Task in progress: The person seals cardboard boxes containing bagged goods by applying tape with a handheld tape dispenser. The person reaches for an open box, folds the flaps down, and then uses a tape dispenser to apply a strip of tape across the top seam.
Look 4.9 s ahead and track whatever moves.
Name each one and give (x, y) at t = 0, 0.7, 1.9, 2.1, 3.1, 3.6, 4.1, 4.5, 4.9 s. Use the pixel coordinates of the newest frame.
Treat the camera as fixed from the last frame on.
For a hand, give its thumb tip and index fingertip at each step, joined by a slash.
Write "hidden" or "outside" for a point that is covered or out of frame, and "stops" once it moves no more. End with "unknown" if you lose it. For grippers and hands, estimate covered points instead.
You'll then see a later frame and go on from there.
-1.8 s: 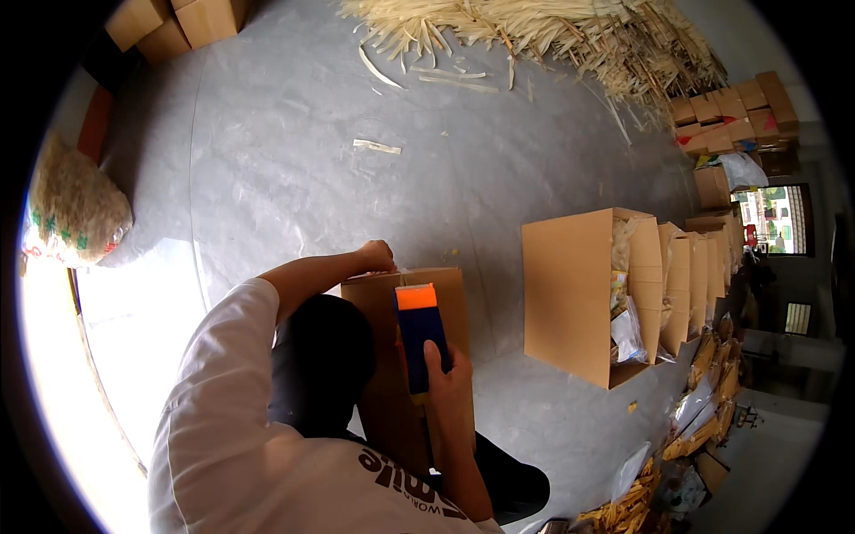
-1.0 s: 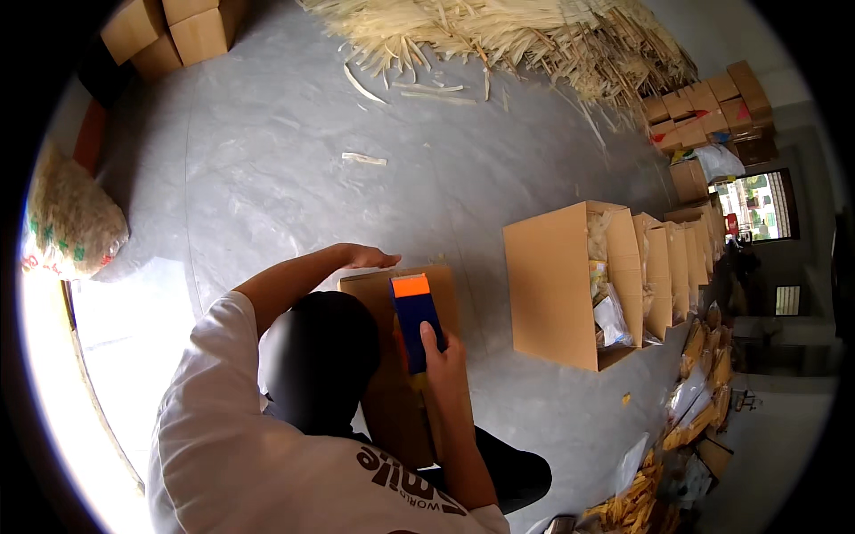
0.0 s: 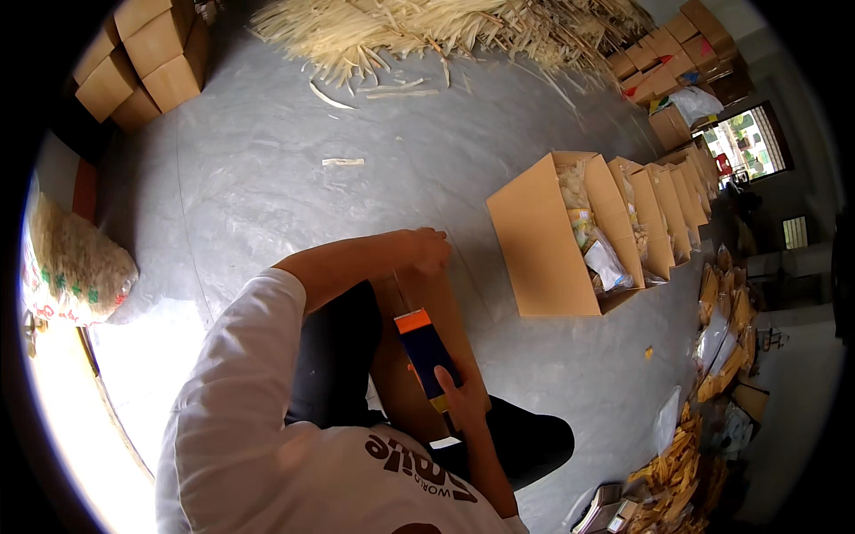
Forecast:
blue and orange tape dispenser: (427, 358) (454, 436) (449, 354) (447, 354) (445, 347) (491, 402) (498, 414) (523, 434) (444, 358)
closed cardboard box: (422, 340) (423, 354) (391, 255) (390, 255) (395, 260) stops
left hand: (433, 268)/(438, 271) (388, 284)/(434, 261) (413, 287)/(442, 257) (396, 288)/(441, 256) (429, 284)/(446, 259) stops
right hand: (438, 367)/(439, 358) (462, 443)/(466, 449) (464, 362)/(469, 371) (463, 359)/(466, 371) (459, 352)/(462, 362) (502, 408)/(509, 414) (505, 413)/(512, 427) (535, 437)/(539, 446) (445, 355)/(460, 366)

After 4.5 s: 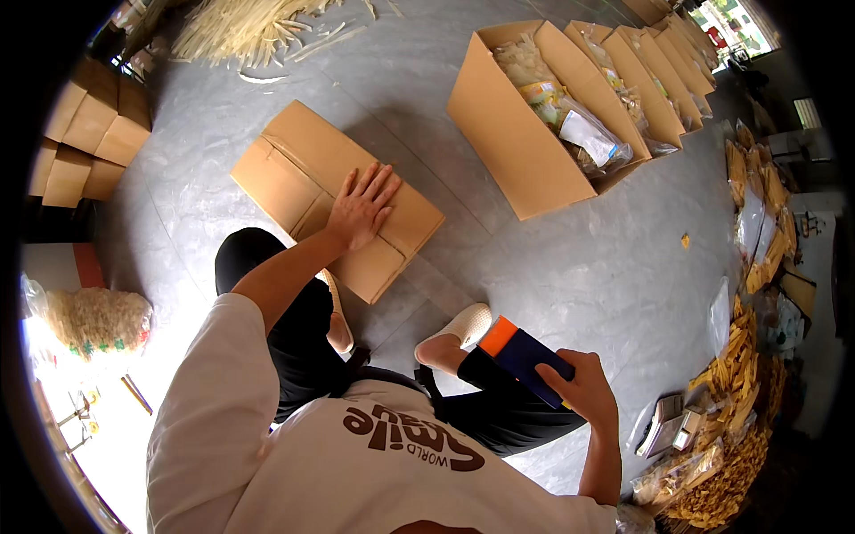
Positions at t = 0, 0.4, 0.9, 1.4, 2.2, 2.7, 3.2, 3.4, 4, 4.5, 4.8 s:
blue and orange tape dispenser: (526, 362) (438, 288) (443, 306) (464, 227) (433, 321) (419, 341) (404, 343) (398, 344) (406, 350) (398, 322) (402, 321)
right hand: (539, 365)/(551, 374) (436, 284)/(459, 292) (447, 287)/(450, 307) (476, 213)/(465, 237) (446, 352)/(452, 335) (432, 372)/(440, 356) (417, 375)/(424, 358) (410, 373)/(420, 355) (406, 379)/(414, 361) (407, 343)/(420, 336) (399, 333)/(405, 329)

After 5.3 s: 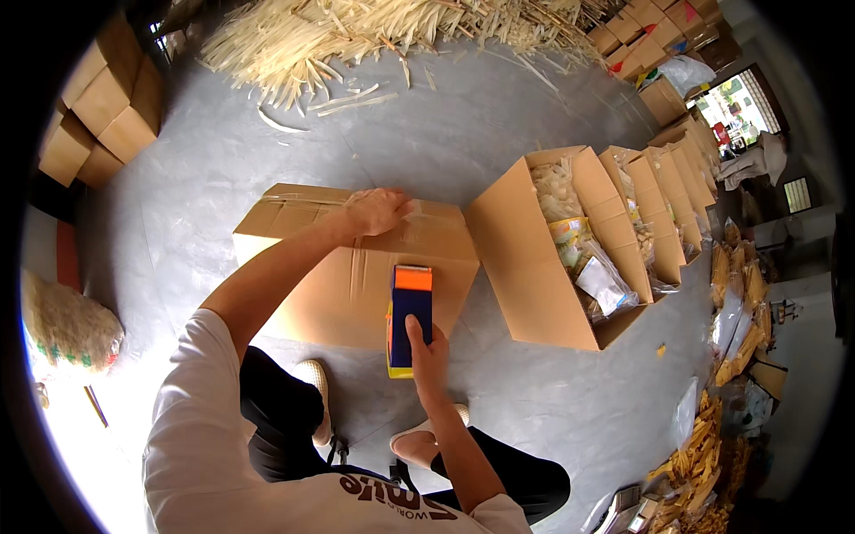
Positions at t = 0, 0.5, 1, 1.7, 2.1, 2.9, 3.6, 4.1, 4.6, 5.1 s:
blue and orange tape dispenser: (410, 319) (398, 381) (395, 427) (412, 355) (411, 305) (428, 414) (414, 419) (411, 408) (349, 335) (376, 361)
closed cardboard box: (355, 264) (360, 285) (358, 318) (376, 208) (386, 204) (376, 303) (373, 307) (373, 307) (338, 260) (334, 241)
left hand: (404, 204)/(399, 190) (369, 221)/(363, 223) (364, 258)/(365, 248) (369, 158)/(358, 150) (377, 151)/(368, 143) (347, 261)/(337, 260) (321, 267)/(313, 269) (312, 283)/(305, 274) (292, 209)/(279, 191) (280, 203)/(281, 219)
right hand: (408, 320)/(402, 326) (392, 394)/(395, 393) (391, 437)/(395, 432) (411, 362)/(410, 361) (404, 298)/(402, 314) (484, 425)/(445, 418) (427, 444)/(432, 421) (415, 425)/(419, 412) (350, 344)/(365, 343) (375, 366)/(385, 369)

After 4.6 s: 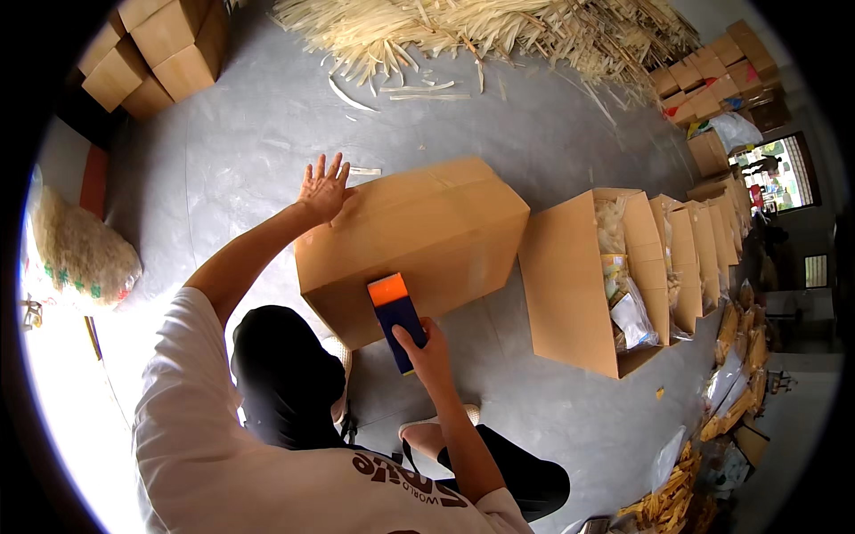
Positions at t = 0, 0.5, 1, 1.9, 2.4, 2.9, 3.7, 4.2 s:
blue and orange tape dispenser: (398, 320) (410, 350) (448, 394) (442, 367) (377, 334) (488, 412) (609, 428) (606, 428)
closed cardboard box: (409, 248) (404, 228) (430, 284) (386, 208) (389, 206) (361, 207) (290, 262) (290, 262)
left hand: (364, 188)/(352, 167) (351, 178)/(345, 194) (366, 241)/(365, 242) (326, 176)/(323, 181) (330, 173)/(321, 180) (286, 208)/(283, 219) (529, 294)/(568, 258) (571, 308)/(602, 296)
right hand: (400, 329)/(410, 331) (409, 355)/(417, 359) (443, 395)/(449, 395) (437, 363)/(447, 370) (372, 336)/(389, 346) (489, 415)/(486, 417) (630, 444)/(612, 425) (625, 440)/(604, 428)

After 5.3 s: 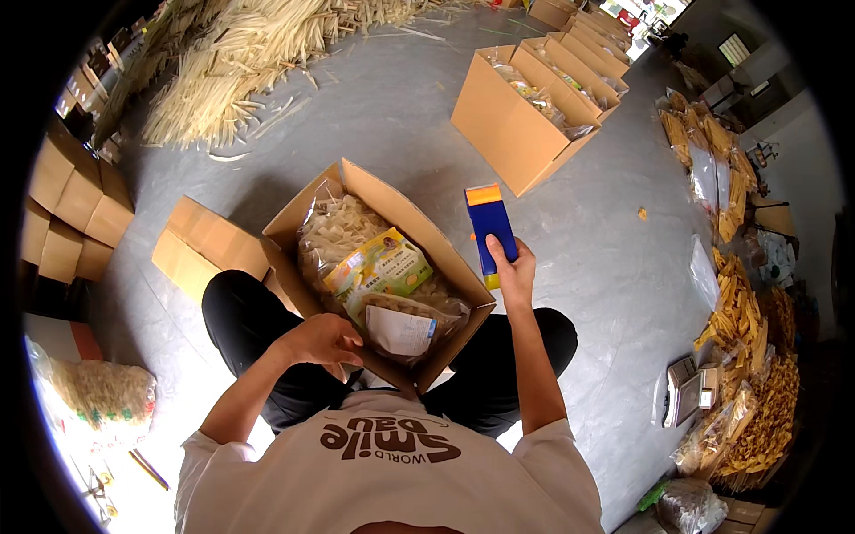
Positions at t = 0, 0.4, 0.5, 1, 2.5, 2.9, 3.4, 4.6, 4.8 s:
blue and orange tape dispenser: (490, 232) (522, 286) (525, 296) (520, 300) (518, 313) (493, 331) (541, 301) (487, 311) (487, 315)
cardboard box of bagged goods: (377, 274) (373, 276) (373, 276) (373, 276) (377, 277) (381, 275) (377, 249) (374, 259) (371, 260)
small clear bag with white label: (405, 330) (420, 325) (428, 328) (430, 323) (426, 341) (426, 341) (426, 341) (426, 341) (429, 330)
left hand: (357, 361)/(359, 343) (410, 347)/(420, 291) (417, 354)/(430, 301) (431, 357)/(422, 287) (311, 200)/(302, 190) (308, 215)/(298, 211) (264, 196)/(249, 196) (407, 318)/(413, 266) (427, 347)/(452, 309)
right hand: (494, 238)/(495, 244) (522, 305)/(520, 302) (525, 313)/(520, 311) (527, 315)/(517, 315) (497, 325)/(516, 327) (463, 336)/(501, 343) (504, 321)/(532, 317) (460, 314)/(481, 322) (468, 318)/(481, 323)

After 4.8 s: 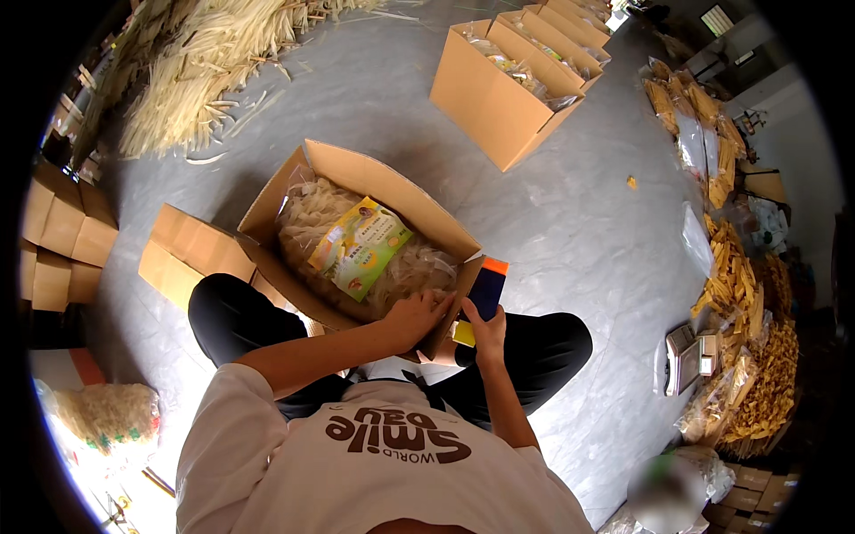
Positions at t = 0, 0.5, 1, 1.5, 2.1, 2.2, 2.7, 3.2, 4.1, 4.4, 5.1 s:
blue and orange tape dispenser: (482, 296) (499, 297) (494, 314) (478, 311) (414, 271) (414, 273) (413, 265) (406, 262) (417, 279) (418, 280) (543, 182)
small clear bag with white label: (425, 315) (431, 289) (425, 310) (432, 287) hidden hidden hidden hidden hidden hidden hidden
left hand: (423, 332)/(447, 293) (427, 331)/(444, 301) (411, 342)/(447, 300) (417, 338)/(447, 298) (377, 324)/(400, 303) (375, 317)/(396, 297) (341, 229)/(327, 199) (282, 317)/(304, 266) (317, 261)/(313, 238) (338, 266)/(338, 224) (389, 299)/(378, 249)
right hand: (463, 301)/(477, 305) (491, 303)/(490, 301) (515, 319)/(507, 312) (498, 312)/(491, 306) (425, 265)/(419, 276) (430, 264)/(422, 276) (415, 255)/(408, 268) (413, 255)/(406, 269) (425, 289)/(427, 283) (421, 283)/(419, 286) (565, 184)/(546, 178)

